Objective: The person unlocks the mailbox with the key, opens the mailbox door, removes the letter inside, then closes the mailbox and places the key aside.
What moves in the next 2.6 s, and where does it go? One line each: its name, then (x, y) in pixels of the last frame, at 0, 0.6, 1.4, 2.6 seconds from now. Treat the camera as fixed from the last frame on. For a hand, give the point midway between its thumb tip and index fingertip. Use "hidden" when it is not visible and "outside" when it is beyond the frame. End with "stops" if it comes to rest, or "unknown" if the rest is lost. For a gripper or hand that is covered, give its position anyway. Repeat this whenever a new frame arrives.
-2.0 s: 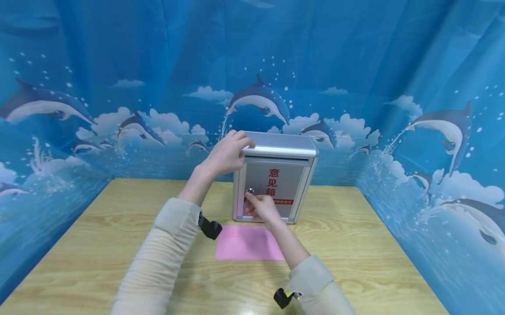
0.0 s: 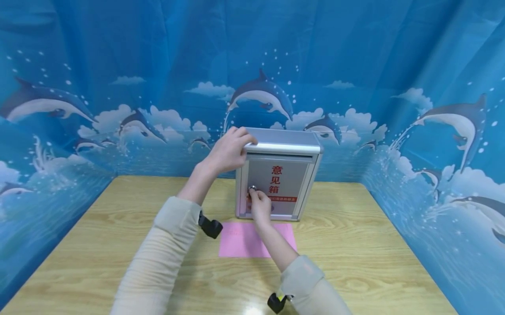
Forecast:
small key with black head: (252, 189) (253, 190) (253, 193) (297, 219)
right hand: (248, 193) (250, 195) (249, 197) (292, 220)

